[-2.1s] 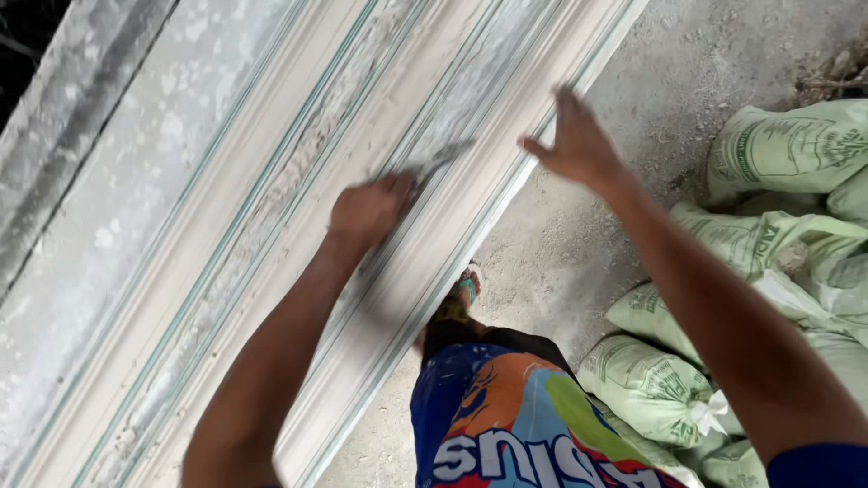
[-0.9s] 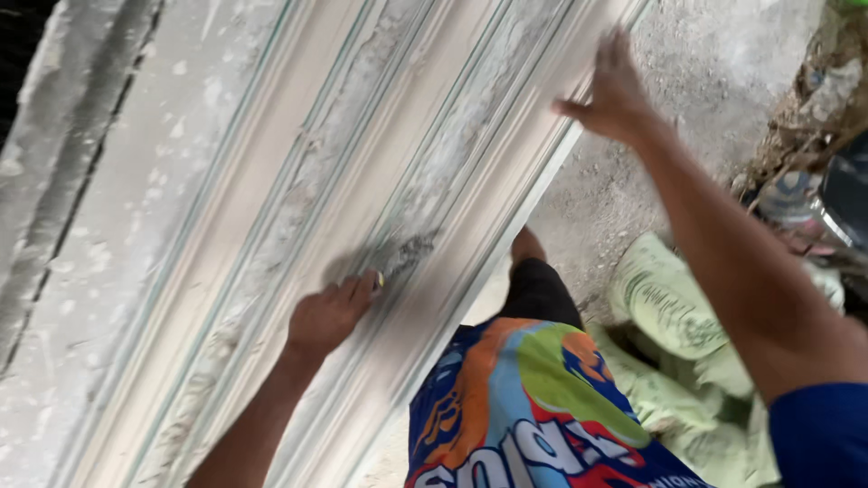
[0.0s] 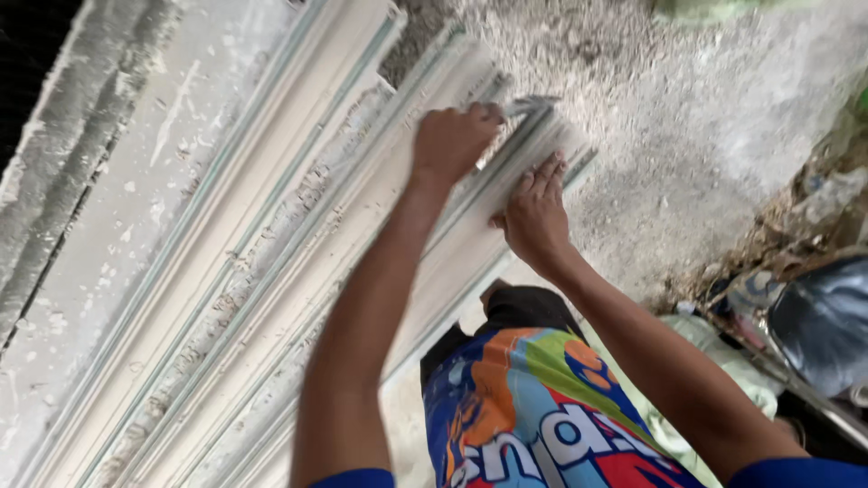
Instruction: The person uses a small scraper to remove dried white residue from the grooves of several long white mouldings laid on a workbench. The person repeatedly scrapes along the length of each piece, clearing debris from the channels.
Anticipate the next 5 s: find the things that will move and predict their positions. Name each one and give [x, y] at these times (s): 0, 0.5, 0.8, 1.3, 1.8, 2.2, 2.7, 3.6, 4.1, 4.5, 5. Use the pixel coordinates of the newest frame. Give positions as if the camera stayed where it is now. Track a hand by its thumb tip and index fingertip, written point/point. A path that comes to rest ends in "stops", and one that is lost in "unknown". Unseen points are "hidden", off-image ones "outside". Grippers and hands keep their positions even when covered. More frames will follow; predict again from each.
small metal scraper with purple handle: [517, 108] [354, 333] [304, 368] [358, 307] [336, 307] [468, 185] [500, 159] [323, 330] [272, 383] [198, 477] outside
left hand: [488, 125]/[489, 111] [361, 369]/[352, 347] [314, 403]/[314, 381] [371, 322]/[370, 307] [342, 347]/[342, 329] [475, 199]/[475, 180] [505, 179]/[507, 162] [366, 314]/[335, 336] [308, 368]/[287, 387] [233, 472]/[220, 469] outside
right hand: [491, 225]/[533, 174] [486, 219]/[532, 154] [319, 257]/[306, 221] [224, 281]/[293, 248] [377, 124]/[396, 109] [354, 115]/[387, 96] [370, 105]/[399, 95] [358, 232]/[325, 240] [332, 266]/[302, 262] [319, 255]/[295, 253] [186, 453]/[153, 457]

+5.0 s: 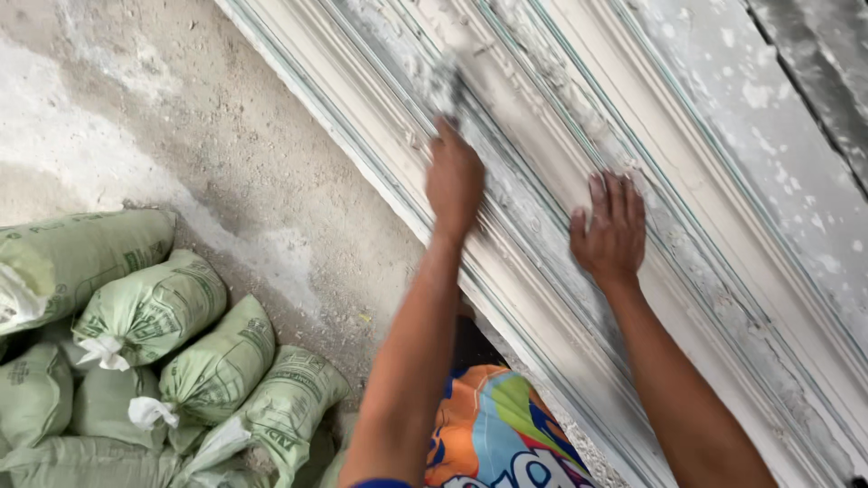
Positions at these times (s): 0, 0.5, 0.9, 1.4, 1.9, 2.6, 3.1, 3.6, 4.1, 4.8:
small metal scraper with purple handle: [452, 103] outside outside outside outside outside outside outside outside outside
left hand: [461, 153]/[444, 121] [348, 10]/outside outside outside outside outside outside outside outside outside
right hand: [580, 209]/[593, 175] [591, 217]/[601, 189] [527, 98]/[534, 69] outside outside outside outside outside outside outside

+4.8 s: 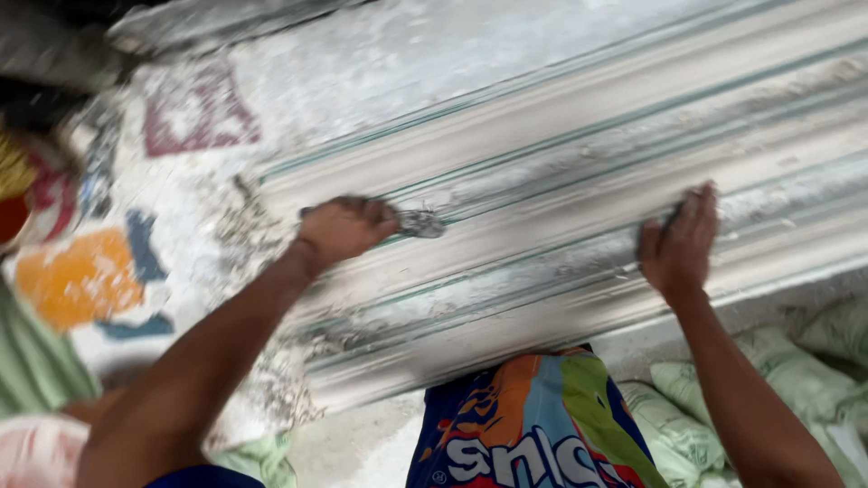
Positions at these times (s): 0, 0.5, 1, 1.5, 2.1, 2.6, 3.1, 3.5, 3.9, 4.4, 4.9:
small metal scraper with purple handle: [404, 222] [538, 171] outside outside outside outside outside outside outside outside outside
left hand: [368, 223]/[389, 214] [510, 173]/[518, 170] [856, 56]/[844, 68] [865, 72]/[860, 65] outside outside outside outside outside outside outside
right hand: [654, 223]/[691, 193] [650, 216]/[694, 187] [652, 237]/[689, 192] outside outside outside outside outside outside outside outside

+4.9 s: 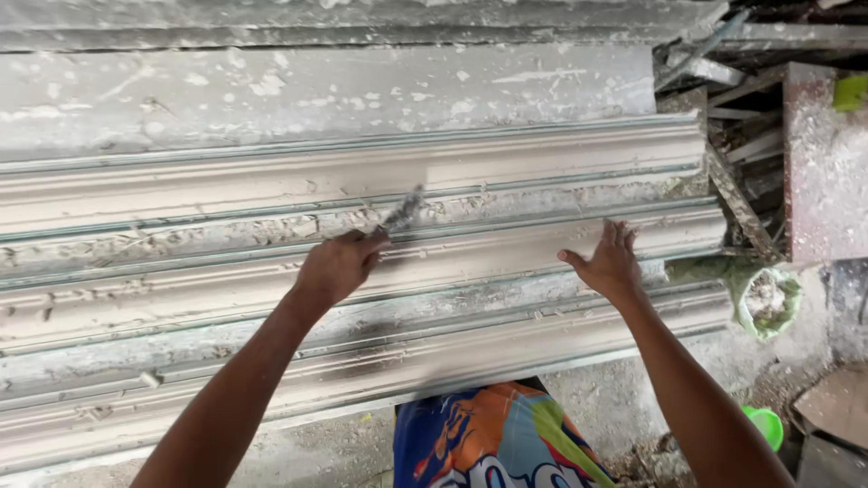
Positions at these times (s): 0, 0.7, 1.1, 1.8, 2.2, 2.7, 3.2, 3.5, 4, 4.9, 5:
small metal scraper with purple handle: [396, 220] [376, 232] [575, 203] [659, 188] [663, 189] [699, 192] [712, 204] [515, 216] [377, 202] [53, 245] [45, 247]
left hand: [374, 256]/[385, 241] [367, 263]/[379, 248] [562, 231]/[563, 220] [646, 220]/[650, 207] [656, 215]/[652, 210] [686, 210]/[689, 208] [713, 213]/[720, 207] [539, 246]/[517, 222] [411, 224]/[381, 218] [103, 255]/[98, 248] [92, 256]/[81, 248]
right hand: [560, 254]/[610, 224] [558, 253]/[606, 224] [566, 258]/[607, 228] [719, 177]/[709, 177] [708, 169]/[678, 170] [725, 181]/[698, 182] [747, 190]/[726, 181] [698, 176]/[694, 156] [520, 192]/[514, 143] [465, 176]/[464, 141] [353, 181]/[344, 146]

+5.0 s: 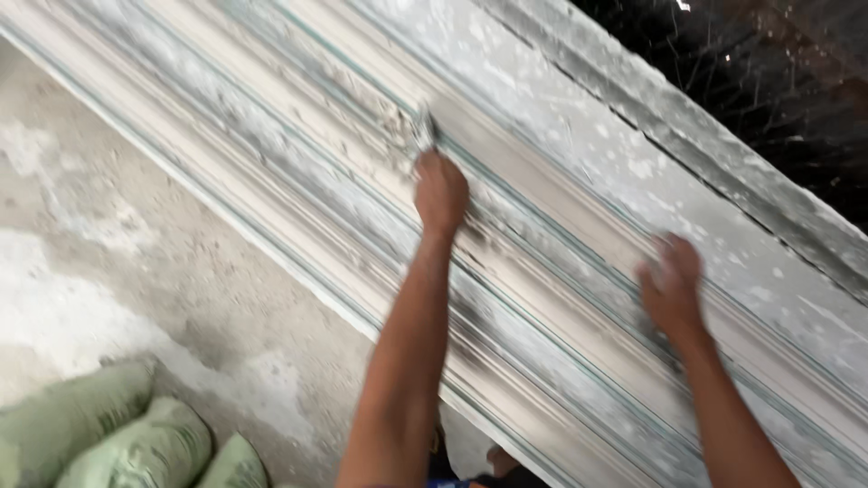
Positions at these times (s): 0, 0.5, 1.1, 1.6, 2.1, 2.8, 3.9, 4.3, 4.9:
small metal scraper with purple handle: [426, 136] [375, 94] [339, 74] [297, 51] outside outside outside outside outside
left hand: [443, 163]/[434, 152] [391, 133]/[370, 110] [364, 115]/[342, 90] [328, 102]/[310, 80] [260, 9]/[256, 13] outside outside outside outside
right hand: [644, 267]/[655, 239] [491, 156]/[505, 127] [498, 164]/[511, 140] [509, 161]/[520, 139] [508, 165]/[520, 146] outside outside outside outside

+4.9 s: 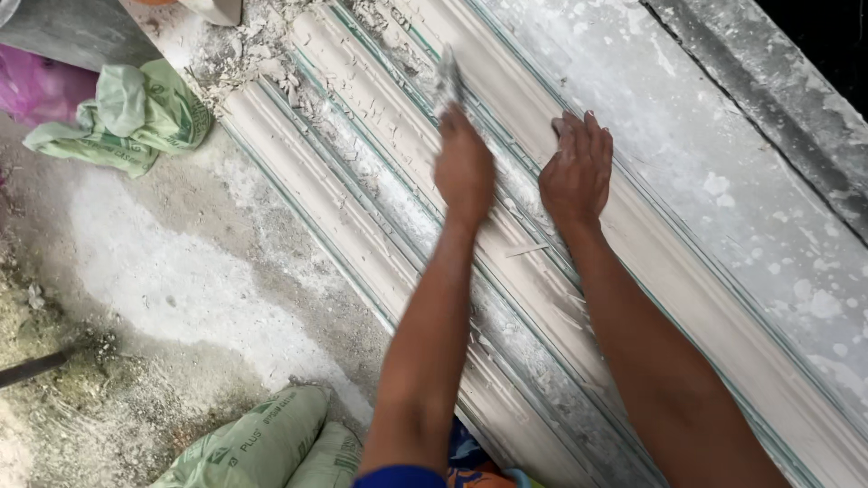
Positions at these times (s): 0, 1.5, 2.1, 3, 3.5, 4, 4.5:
small metal scraper with purple handle: [450, 88] [404, 53] [453, 109] outside [495, 3] [512, 27] [521, 39]
left hand: [466, 146]/[453, 108] [420, 119]/[408, 66] [441, 139]/[455, 140] outside outside [505, 34]/[500, 39] [509, 23]/[531, 32]
right hand: [564, 147]/[554, 124] [567, 160]/[561, 134] [458, 155]/[468, 134] [516, 2]/outside [508, 20]/[503, 5] [457, 98]/[501, 41] [674, 307]/[722, 314]

